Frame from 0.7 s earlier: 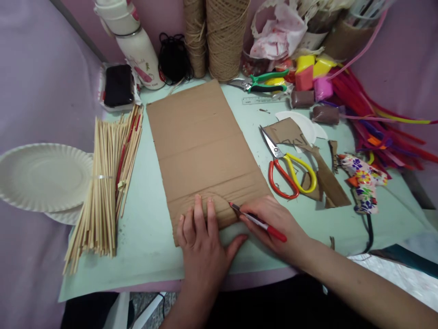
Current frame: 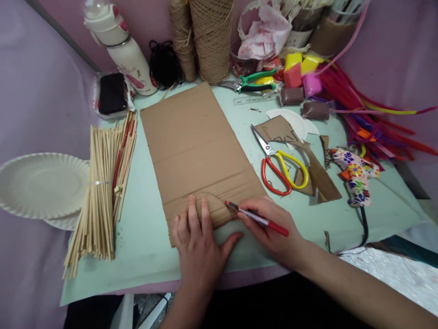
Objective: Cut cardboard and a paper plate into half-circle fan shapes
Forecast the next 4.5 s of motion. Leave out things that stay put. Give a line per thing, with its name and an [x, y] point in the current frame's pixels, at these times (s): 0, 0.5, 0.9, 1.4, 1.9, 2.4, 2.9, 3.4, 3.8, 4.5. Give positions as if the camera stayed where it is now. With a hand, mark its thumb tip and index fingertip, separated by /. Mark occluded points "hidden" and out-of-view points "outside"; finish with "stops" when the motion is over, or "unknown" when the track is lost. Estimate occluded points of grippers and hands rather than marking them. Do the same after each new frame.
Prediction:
red marker pen: [257, 218] [248, 211] [247, 214] [247, 216] [259, 239] [257, 228] [270, 242] [277, 246] [271, 245] [301, 294]
half-circle cardboard piece: [202, 213] [200, 213] [201, 212] [201, 212] [201, 211] [201, 212] [201, 212] [201, 215] [202, 226] [249, 321]
left hand: [235, 230]/[204, 200] [234, 230]/[205, 201] [229, 228]/[205, 200] [227, 228]/[205, 198] [225, 226]/[205, 198] [225, 226]/[205, 198] [227, 226]/[205, 198] [230, 226]/[204, 200] [230, 234]/[205, 208] outside/[269, 310]
right hand: [242, 216]/[239, 213] [233, 210]/[231, 208] [233, 210]/[230, 209] [234, 211]/[230, 212] [245, 224]/[240, 229] [244, 219]/[240, 222] [252, 232]/[252, 238] [256, 238]/[257, 243] [258, 240]/[247, 228] [274, 307]/[279, 285]

